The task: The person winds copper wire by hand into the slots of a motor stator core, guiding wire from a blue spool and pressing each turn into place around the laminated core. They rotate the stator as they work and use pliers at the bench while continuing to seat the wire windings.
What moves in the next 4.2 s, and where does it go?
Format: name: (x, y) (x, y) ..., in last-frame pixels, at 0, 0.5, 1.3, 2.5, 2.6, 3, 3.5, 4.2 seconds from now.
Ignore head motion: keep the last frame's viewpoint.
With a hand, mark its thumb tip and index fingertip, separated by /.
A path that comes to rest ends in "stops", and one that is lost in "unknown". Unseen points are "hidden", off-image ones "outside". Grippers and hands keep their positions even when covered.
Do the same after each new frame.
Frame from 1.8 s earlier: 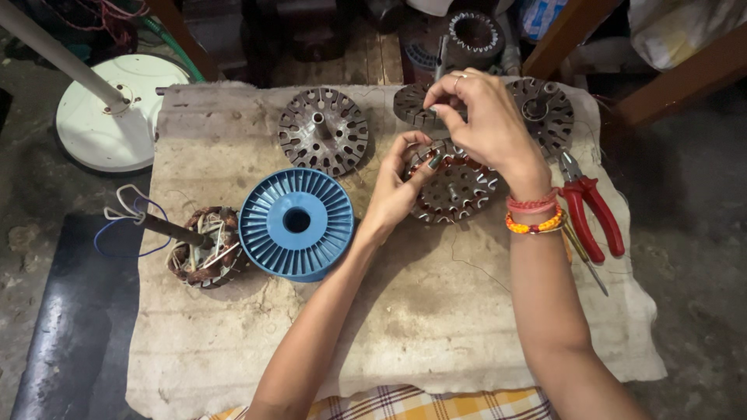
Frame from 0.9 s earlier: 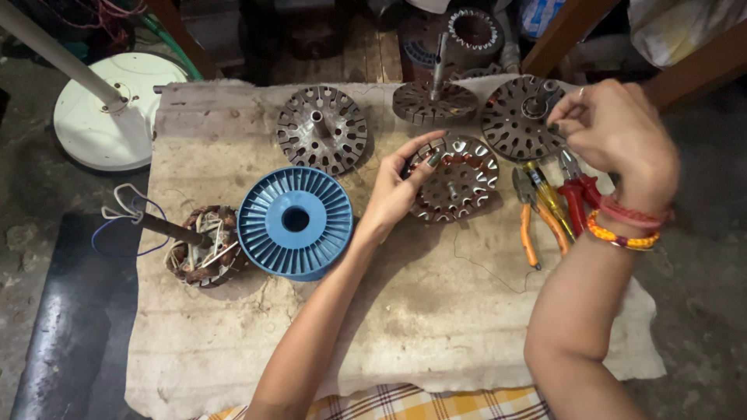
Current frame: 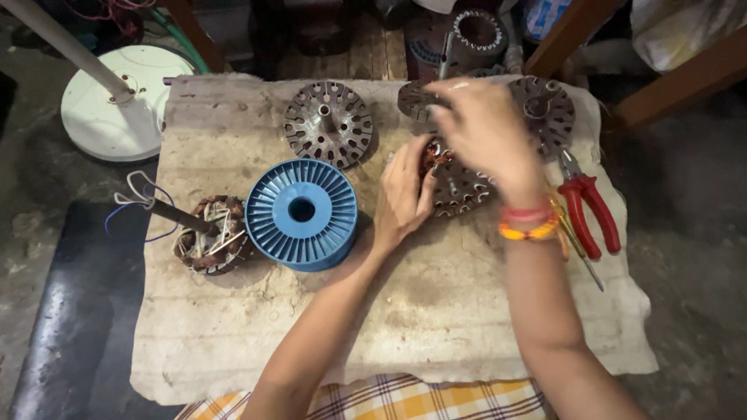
blue spool of copper wire: (302, 215) (302, 215) (303, 199) (291, 177) (310, 173) (346, 191) (348, 210) (330, 208)
stator core with partial copper windings: (455, 175) (446, 171) (432, 166) (396, 153) stops
left hand: (431, 172)/(425, 137) (418, 170)/(408, 149) (337, 199)/(305, 187) (325, 174)/(308, 162) (330, 176)/(317, 158) (326, 186)/(347, 178) (357, 222)/(350, 196) (348, 214)/(329, 198)
right hand: (436, 112)/(432, 91) (398, 116)/(414, 132) (391, 125)/(391, 119) (379, 234)/(362, 233) (370, 236)/(357, 238) (376, 231)/(372, 237) (406, 214)/(400, 192) (404, 216)/(395, 201)

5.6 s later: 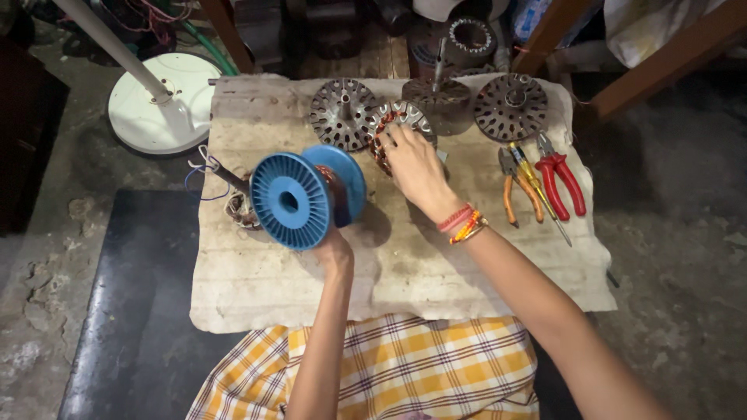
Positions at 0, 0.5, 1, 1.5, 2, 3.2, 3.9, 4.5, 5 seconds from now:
blue spool of copper wire: (307, 196) (325, 206) (329, 206) (327, 207) (321, 209) (342, 166) (359, 177) (339, 151) (357, 172)
left hand: (323, 203)/(308, 196) (341, 209)/(326, 197) (351, 209)/(329, 196) (347, 212)/(331, 199) (337, 216)/(326, 205) (334, 175)/(334, 163) (370, 190)/(344, 170) (309, 156)/(347, 138) (363, 167)/(350, 151)
right hand: (398, 166)/(384, 133) (373, 129)/(351, 110) (374, 86)/(357, 89) (492, 127)/(481, 115) (581, 188)/(572, 177) (377, 226)/(365, 233) (410, 193)/(408, 205) (368, 192)/(361, 201) (390, 148)/(372, 145)

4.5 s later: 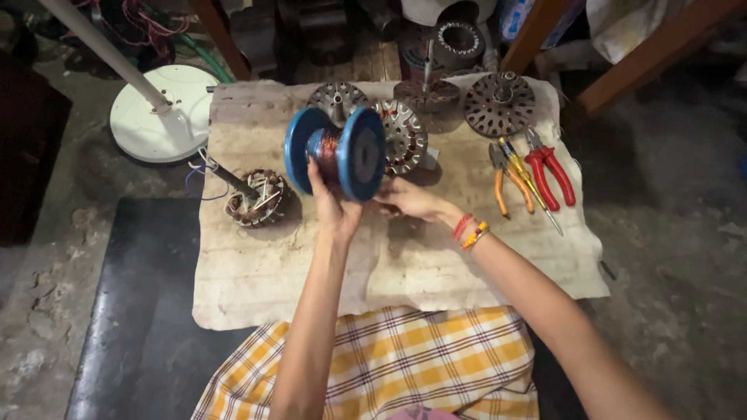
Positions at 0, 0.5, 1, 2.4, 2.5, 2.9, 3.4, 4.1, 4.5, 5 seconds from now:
blue spool of copper wire: (335, 153) (354, 174) (322, 143) (334, 149) (326, 146) (332, 143) (364, 176) (349, 160) (338, 154) (359, 169)
left hand: (306, 158)/(343, 141) (359, 168)/(346, 153) (334, 152)/(311, 135) (351, 167)/(324, 151) (345, 162)/(312, 149) (313, 149)/(334, 131) (346, 158)/(352, 150) (351, 176)/(333, 161) (326, 162)/(325, 149) (332, 158)/(353, 151)
right hand: (365, 193)/(358, 201) (384, 148)/(367, 147) (364, 198)/(355, 195) (385, 189)/(377, 195) (373, 198)/(362, 199) (359, 201)/(359, 218) (383, 192)/(365, 170) (397, 179)/(388, 187) (361, 207)/(350, 216) (387, 175)/(377, 181)

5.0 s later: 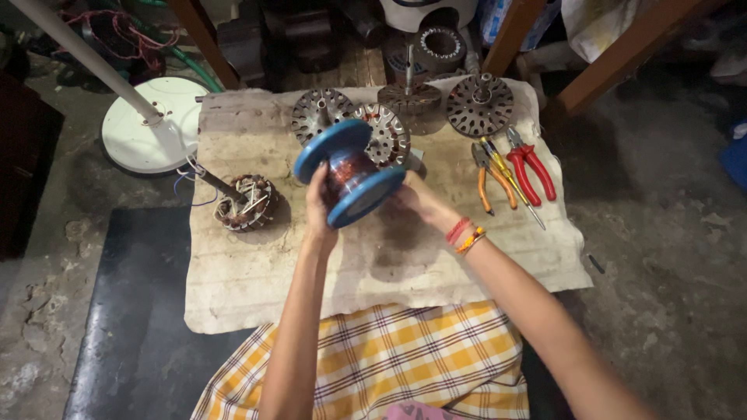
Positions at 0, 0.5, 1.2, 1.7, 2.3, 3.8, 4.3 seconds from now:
blue spool of copper wire: (349, 173) (357, 186) (341, 151) (338, 157) (364, 179) (315, 178) (319, 179)
left hand: (321, 163)/(342, 156) (362, 194)/(344, 174) (328, 161)/(332, 159) (305, 160)/(328, 147) (370, 197)/(342, 174) (307, 186)/(303, 176) (312, 196)/(304, 191)
right hand: (376, 177)/(366, 183) (391, 179)/(384, 183) (352, 205)/(350, 221) (351, 205)/(347, 205) (390, 179)/(388, 172) (404, 173)/(398, 155) (399, 130)/(396, 116)

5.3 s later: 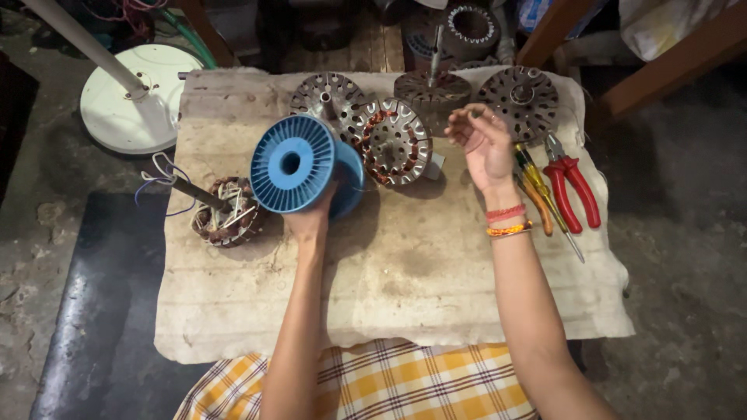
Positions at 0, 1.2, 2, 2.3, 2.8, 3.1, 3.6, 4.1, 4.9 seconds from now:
stator core with partial copper windings: (396, 142) (399, 145) (422, 155) (422, 155) (418, 156) (418, 155) (417, 155) (421, 155) (426, 155)
left hand: (331, 177)/(301, 161) (376, 253)/(337, 225) (422, 197)/(402, 119) (409, 192)/(404, 148) (418, 178)/(415, 167) (395, 144)/(394, 139) (394, 144)/(380, 117) (399, 149)/(389, 116) (392, 145)/(395, 116)
right hand: (473, 116)/(465, 114) (413, 154)/(419, 110) (470, 134)/(471, 94) (449, 142)/(445, 115) (450, 141)/(446, 118) (451, 143)/(443, 122) (452, 153)/(450, 142) (472, 165)/(467, 162) (487, 108)/(482, 96)

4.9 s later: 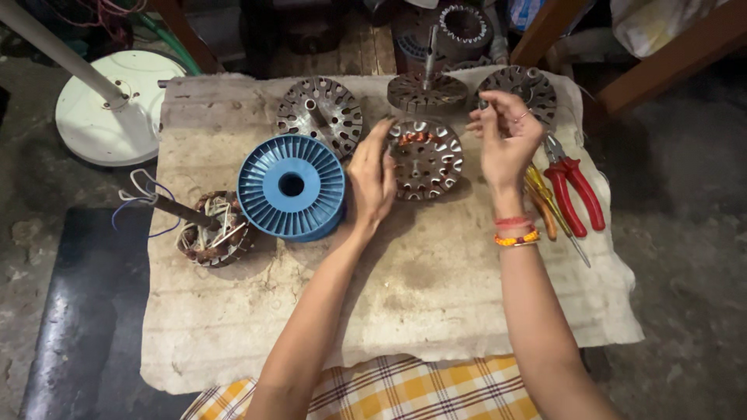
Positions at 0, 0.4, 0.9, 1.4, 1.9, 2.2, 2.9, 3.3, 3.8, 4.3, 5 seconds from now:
left hand: (386, 150)/(388, 120) (390, 167)/(384, 116) (400, 186)/(379, 108) (412, 172)/(388, 109) (408, 162)/(397, 151) (397, 153)/(388, 146) (407, 151)/(403, 127) (409, 152)/(406, 125) (403, 152)/(403, 122) (404, 152)/(399, 125) (402, 157)/(400, 128)
right hand: (482, 109)/(476, 97) (461, 121)/(455, 103) (432, 137)/(428, 115) (434, 128)/(443, 98) (432, 134)/(437, 113) (440, 131)/(442, 114) (446, 88)/(440, 85) (428, 108)/(423, 98) (416, 109)/(410, 104) (408, 116)/(402, 108) (444, 97)/(436, 97)

